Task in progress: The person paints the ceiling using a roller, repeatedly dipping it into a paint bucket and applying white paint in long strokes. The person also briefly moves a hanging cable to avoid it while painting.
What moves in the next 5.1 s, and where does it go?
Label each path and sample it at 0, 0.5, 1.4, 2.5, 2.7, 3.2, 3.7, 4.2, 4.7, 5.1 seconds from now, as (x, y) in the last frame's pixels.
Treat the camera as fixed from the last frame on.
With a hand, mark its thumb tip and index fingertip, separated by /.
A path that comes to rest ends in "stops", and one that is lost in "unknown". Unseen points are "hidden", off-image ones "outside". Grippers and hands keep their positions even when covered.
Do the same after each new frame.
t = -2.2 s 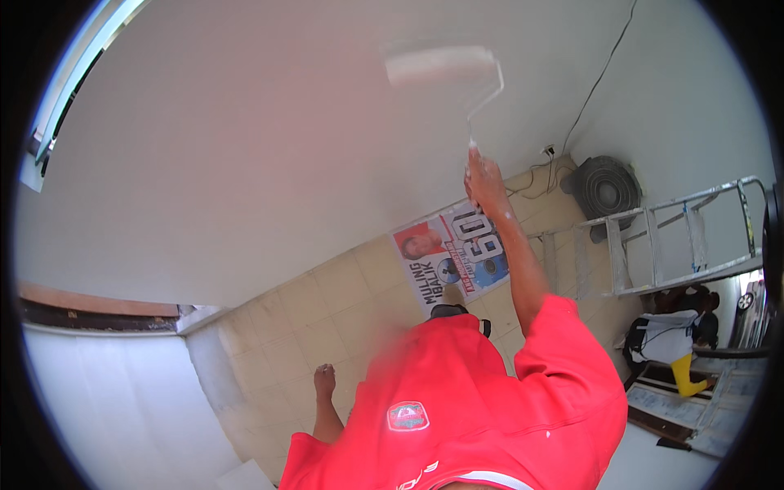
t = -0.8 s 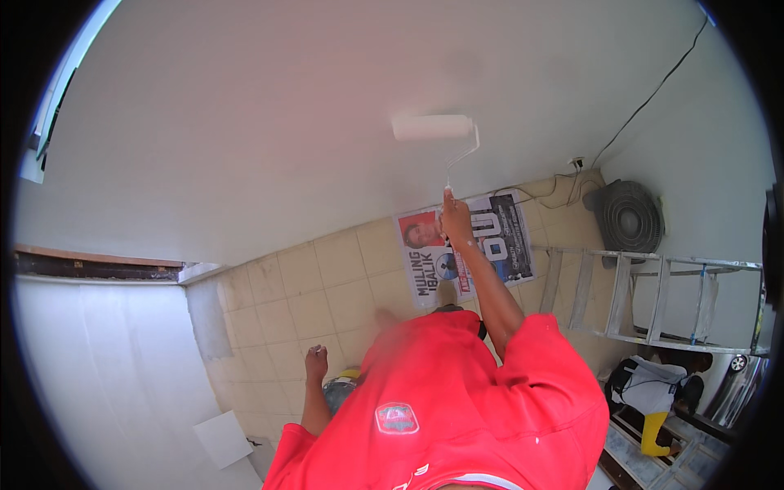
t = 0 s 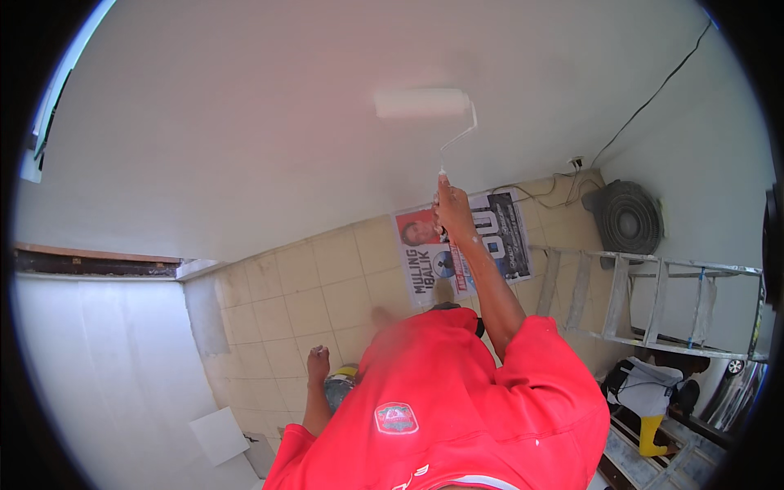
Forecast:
white paint roller: (424, 103) (423, 99) (447, 113) (465, 102) (469, 82) (478, 94) (477, 83) (484, 48) (458, 70) (448, 64)
left hand: (324, 347)/(320, 345) (324, 350)/(321, 349) (328, 341)/(325, 340) (356, 355)/(351, 354) (356, 354)/(351, 353) (359, 354)/(356, 354) (359, 357)/(354, 357) (355, 349)/(356, 352) (362, 353)/(359, 353) (361, 353)/(356, 352)
right hand: (440, 186)/(432, 204) (440, 178)/(440, 204) (462, 183)/(464, 201) (489, 167)/(484, 195) (494, 157)/(488, 185) (501, 163)/(498, 190) (499, 160)/(494, 188) (508, 136)/(501, 168) (489, 150)/(488, 181) (475, 152)/(475, 183)

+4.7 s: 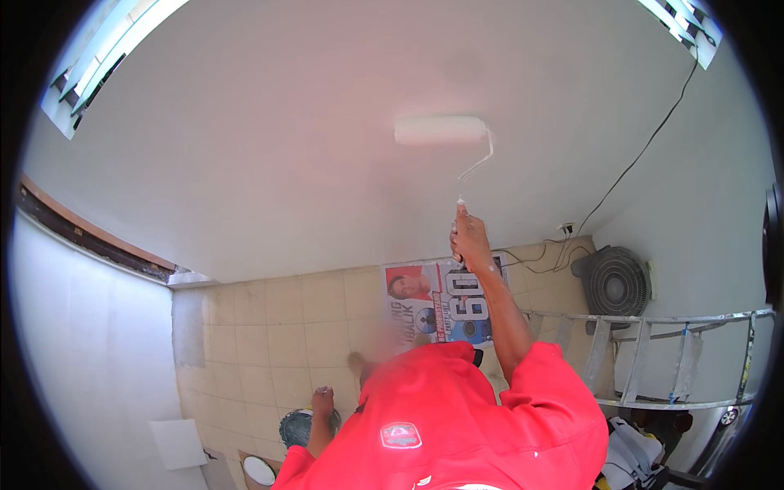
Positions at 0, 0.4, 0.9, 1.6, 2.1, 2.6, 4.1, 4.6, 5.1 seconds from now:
white paint roller: (441, 130) (432, 125) outside (399, 179) (364, 50) (332, 90) (585, 93) (487, 163) (471, 239)
left hand: (330, 388)/(328, 388) (329, 388)/(325, 387) (319, 367)/(320, 371) (306, 384)/(305, 385) (301, 379)/(299, 380) (289, 376)/(288, 374) (337, 362)/(337, 367) (351, 409)/(345, 409) (348, 386)/(346, 387)
right hand: (462, 205)/(458, 233) (448, 205)/(446, 234) (454, 77)/(443, 117) (415, 237)/(418, 259) (392, 168)/(387, 202) (361, 180)/(363, 216) (590, 72)/(582, 104) (505, 220)/(502, 244) (469, 262)/(471, 277)

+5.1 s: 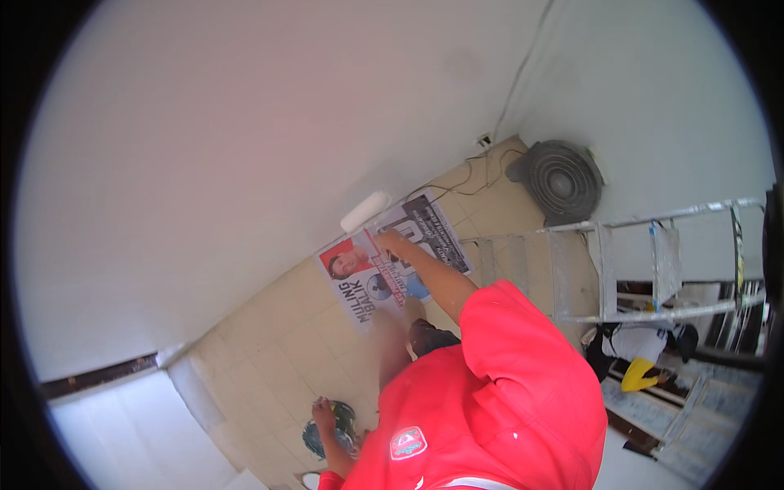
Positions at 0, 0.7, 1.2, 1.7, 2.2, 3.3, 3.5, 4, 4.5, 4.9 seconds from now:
white paint roller: (365, 212) (457, 169) (463, 80) (461, 96) (431, 112) (418, 146) (427, 104) (425, 119) (418, 175) (415, 190)
left hand: (323, 398)/(324, 397) (319, 377)/(322, 383) (369, 342)/(363, 340) (382, 379)/(378, 379) (406, 357)/(401, 356) (398, 268)/(375, 271) (395, 266)/(373, 268) (396, 266)/(373, 269) (399, 274)/(377, 274) (404, 276)/(382, 275)
right hand: (373, 237)/(382, 250) (472, 228)/(471, 247) (501, 151)/(501, 173) (499, 161)/(497, 179) (472, 162)/(476, 178) (441, 186)/(442, 192) (447, 155)/(445, 162) (447, 163)/(446, 174) (441, 203)/(442, 212) (436, 209)/(440, 218)

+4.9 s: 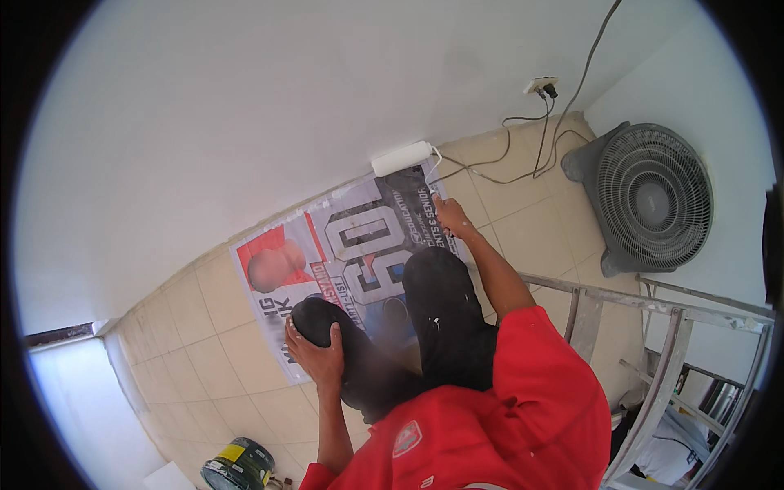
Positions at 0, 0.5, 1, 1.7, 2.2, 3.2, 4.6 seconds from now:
white paint roller: (402, 158) (406, 161) (408, 162) (400, 164) (401, 160) (439, 160) (397, 164)
right hand: (434, 198)/(439, 216) (435, 194)/(441, 209) (434, 194)/(438, 210) (433, 196)/(439, 213) (434, 193)/(439, 211) (454, 192)/(454, 210) (423, 192)/(428, 205)

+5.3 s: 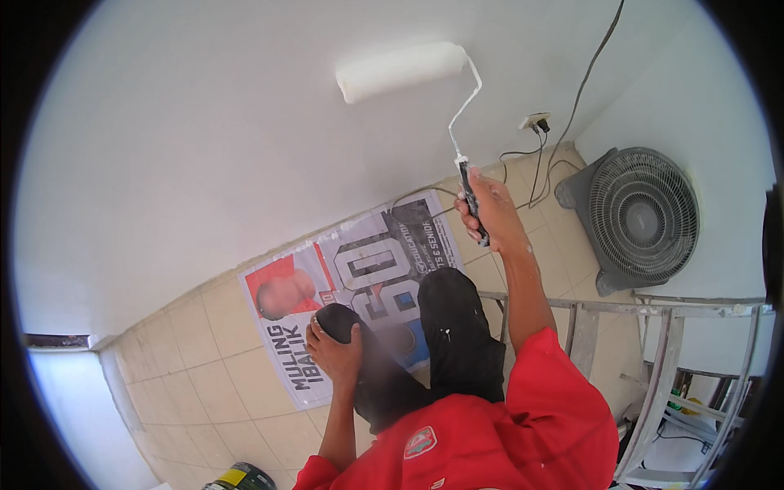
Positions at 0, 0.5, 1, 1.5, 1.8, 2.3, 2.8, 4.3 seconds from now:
white paint roller: (402, 71) (423, 33) (401, 157) (394, 198) (403, 198) (416, 102) hidden hidden
long dark electrical cable: (589, 67) (589, 67) (589, 67) (589, 67) (589, 67) (589, 67) (589, 67) outside
left hand: (355, 329)/(312, 318) (353, 330)/(310, 320) (355, 337)/(312, 323) (352, 344)/(308, 333) (358, 348)/(312, 339) (382, 375)/(336, 356) (288, 467)/(264, 447) unknown
right hand: (472, 169)/(467, 204) (466, 141)/(455, 174) (435, 218)/(437, 239) (420, 233)/(428, 250) (420, 235)/(429, 246) (465, 186)/(472, 219) unknown

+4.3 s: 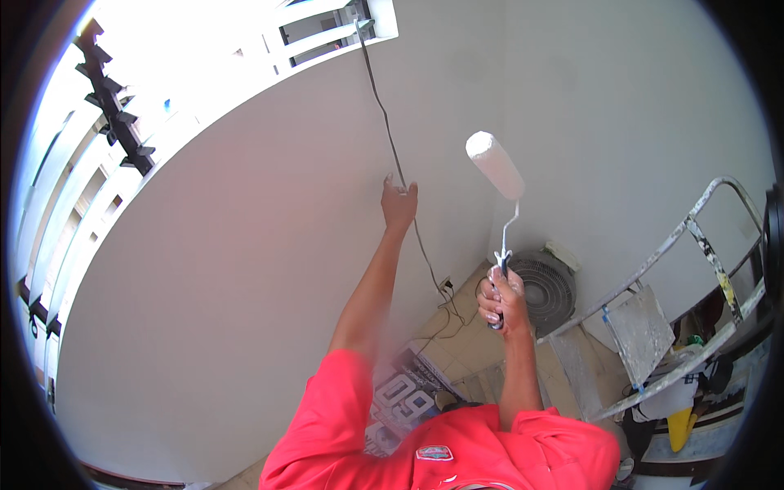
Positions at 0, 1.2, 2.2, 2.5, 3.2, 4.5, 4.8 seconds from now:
white paint roller: (495, 165) (356, 81) (384, 69) (371, 83) (398, 65) (334, 102) (255, 170)
long dark electrical cable: (403, 184) (270, 223) (298, 205) (291, 211) (256, 226) (258, 224) (267, 226)
left hand: (414, 184)/(392, 179) (225, 113)/(240, 116) (237, 102)/(251, 105) (226, 104)/(242, 109) (214, 122)/(227, 124) (213, 114)/(227, 114) (222, 103)/(233, 108)
right hand: (496, 265)/(494, 279) (365, 127)/(359, 142) (388, 106)/(386, 117) (405, 144)/(411, 169) (477, 51)/(498, 53) (415, 69)/(440, 66) (331, 114)/(357, 101)

